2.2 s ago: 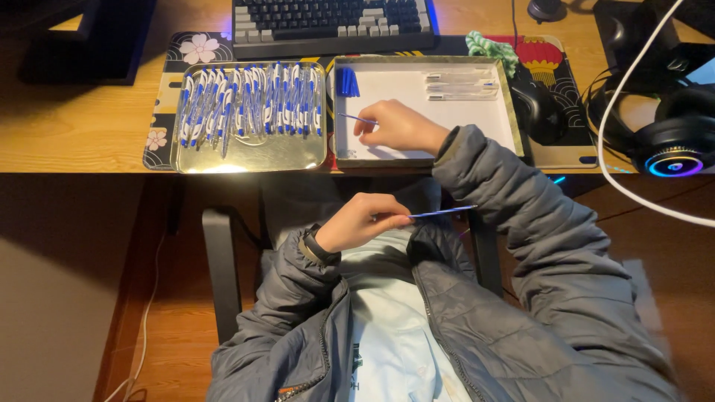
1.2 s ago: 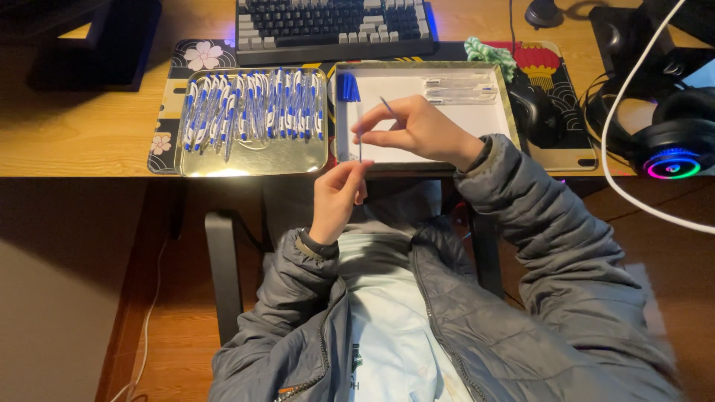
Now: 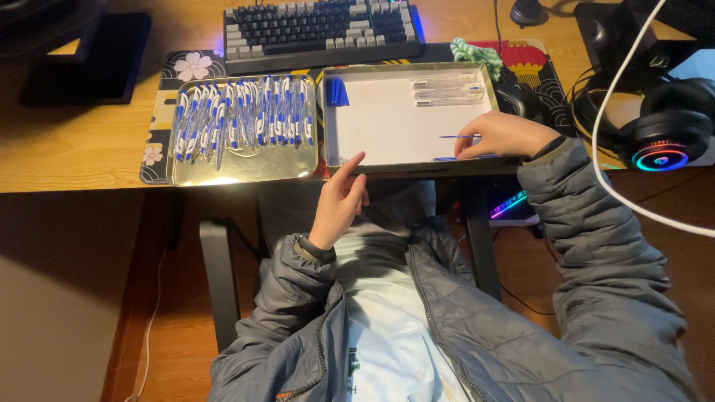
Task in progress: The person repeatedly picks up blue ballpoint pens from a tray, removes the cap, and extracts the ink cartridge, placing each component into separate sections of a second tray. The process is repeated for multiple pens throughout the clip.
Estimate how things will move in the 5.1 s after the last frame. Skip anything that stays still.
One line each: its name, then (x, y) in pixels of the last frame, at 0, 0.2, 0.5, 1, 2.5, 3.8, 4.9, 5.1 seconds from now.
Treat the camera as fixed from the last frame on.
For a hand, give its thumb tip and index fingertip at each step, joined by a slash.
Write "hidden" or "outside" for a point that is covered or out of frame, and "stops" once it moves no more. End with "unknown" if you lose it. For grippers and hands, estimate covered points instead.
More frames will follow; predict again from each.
thin blue rod tool: (459, 136) (459, 136) (470, 121) (497, 116) (482, 131) (417, 174) (394, 195) (412, 184)
clear pen barrel: hidden hidden hidden hidden hidden (351, 165) (357, 170) (373, 189)
left hand: (362, 178)/(364, 152) (358, 176)/(360, 150) (329, 163)/(329, 139) (267, 134)/(266, 128) (253, 131)/(248, 131) (351, 165)/(364, 161) (354, 166)/(350, 152) (369, 177)/(365, 163)
right hand: (458, 161)/(457, 154) (458, 161)/(458, 155) (461, 141)/(456, 135) (470, 129)/(463, 126) (455, 138)/(448, 138) (395, 169)/(384, 166) (376, 184)/(368, 176) (384, 179)/(376, 175)

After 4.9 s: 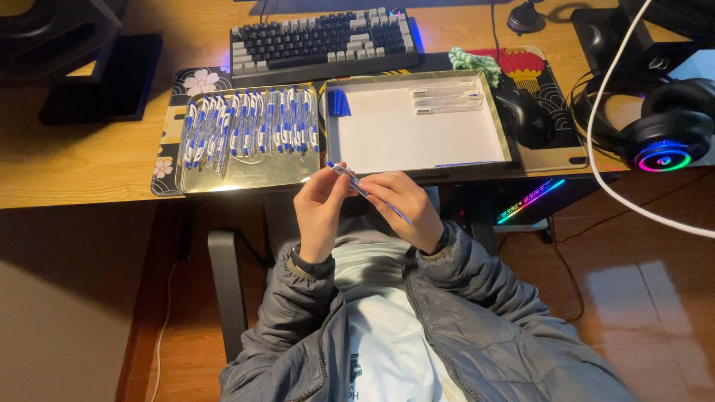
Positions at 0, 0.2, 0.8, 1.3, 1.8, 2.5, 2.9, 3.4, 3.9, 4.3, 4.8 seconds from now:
thin blue rod tool: (387, 204) (404, 193) (423, 171) (414, 183) (461, 174) (427, 181) (424, 183) (429, 181) (377, 169) (352, 78) (342, 80)
clear pen barrel: (351, 181) (367, 199) (369, 205) (375, 201) (382, 196) (372, 205) (378, 209) (354, 198) (322, 193) (313, 189) (316, 188)
blue pen cap: (332, 165) (348, 172) (369, 184) (381, 190) (407, 184) (390, 201) (390, 203) (386, 191) (347, 186) (352, 96) (347, 108)
left hand: (348, 177)/(345, 163) (363, 187)/(359, 174) (379, 199)/(368, 189) (386, 201)/(373, 196) (384, 202)/(388, 190) (384, 208)/(389, 202) (385, 214)/(390, 207) (373, 197)/(376, 195) (349, 183)/(348, 173) (331, 180)/(332, 166) (333, 183)/(334, 168)
right hand: (368, 195)/(360, 187) (376, 190)/(369, 185) (402, 176)/(385, 171) (378, 192)/(377, 186) (417, 175)/(411, 177) (390, 189)/(388, 186) (387, 193)/(386, 190) (392, 190)/(390, 183) (359, 185)/(354, 178) (363, 98)/(366, 103) (349, 92)/(359, 105)

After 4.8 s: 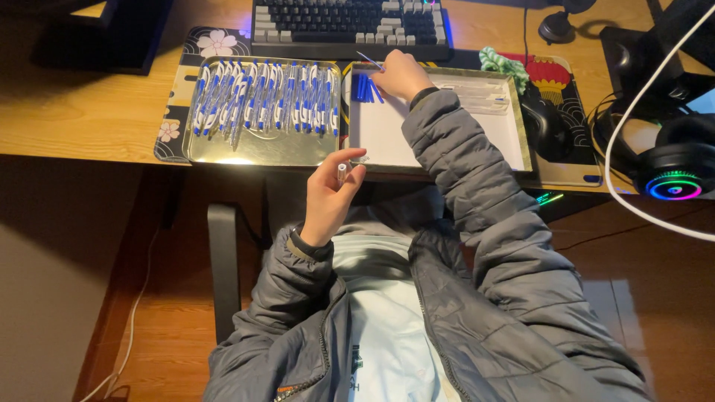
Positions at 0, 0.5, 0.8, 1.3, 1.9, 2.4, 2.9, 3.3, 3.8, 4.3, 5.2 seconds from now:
thin blue rod tool: (371, 61) (376, 61) (380, 41) (356, 179) (443, 80) (468, 81) (480, 57) (485, 47) (471, 63) (471, 61) (380, 132)
clear pen barrel: (342, 172) (351, 171) (343, 197) (312, 176) (381, 126) (412, 91) (519, 32) (469, 69) (471, 89) (473, 89) (477, 88)
blue ink cartridge: hidden hidden hidden hidden (373, 142) (389, 162) (393, 158) (390, 152) (393, 149) (399, 141) (455, 263)
left hand: (361, 168)/(363, 153) (357, 169)/(370, 165) (335, 161)/(362, 174) (266, 157)/(289, 148) (353, 175)/(362, 185) (388, 187)/(392, 188) (391, 185)/(396, 186) (388, 184)/(394, 187) (388, 185)/(394, 189) (388, 179)/(395, 182) (424, 253)/(428, 255)
right hand: (376, 76)/(385, 91) (383, 75)/(385, 95) (373, 51)/(373, 86) (347, 193)/(343, 192) (388, 121)/(384, 111) (402, 106)/(396, 93) (531, 15)/(502, 3) (469, 67)/(471, 73) (477, 78)/(478, 84) (444, 82)/(431, 82) (383, 155)/(380, 150)

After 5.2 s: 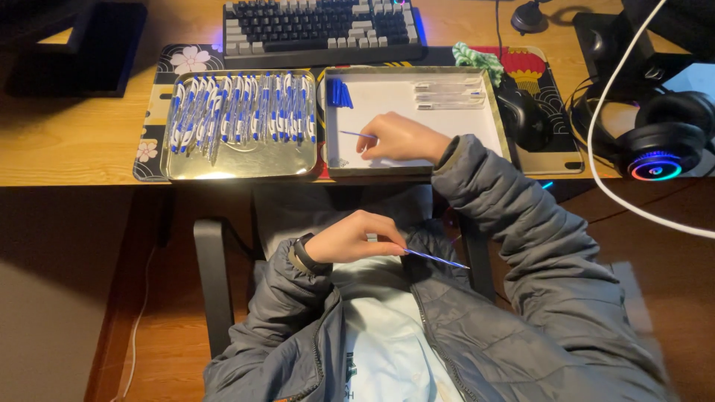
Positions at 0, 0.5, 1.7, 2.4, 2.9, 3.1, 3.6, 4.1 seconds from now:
thin blue rod tool: (357, 134) (348, 139) (445, 113) (457, 136) (457, 136) (457, 129) (469, 115) (464, 117)
blue ink cartridge: (435, 258) (438, 254) (440, 133) (461, 159) stops
left hand: (405, 251)/(409, 252) (405, 249)/(409, 248) (374, 189)/(376, 161) (372, 190)/(376, 160) (373, 190)/(377, 161) (370, 189)/(375, 161) (240, 136)/(238, 132) (221, 143)/(219, 140)
right hand: (362, 157)/(359, 152) (346, 164)/(346, 160) (436, 134)/(437, 129) (453, 163)/(453, 156) (453, 162)/(453, 157) (450, 147)/(450, 147) (457, 125)/(449, 121) (455, 125)/(445, 122)

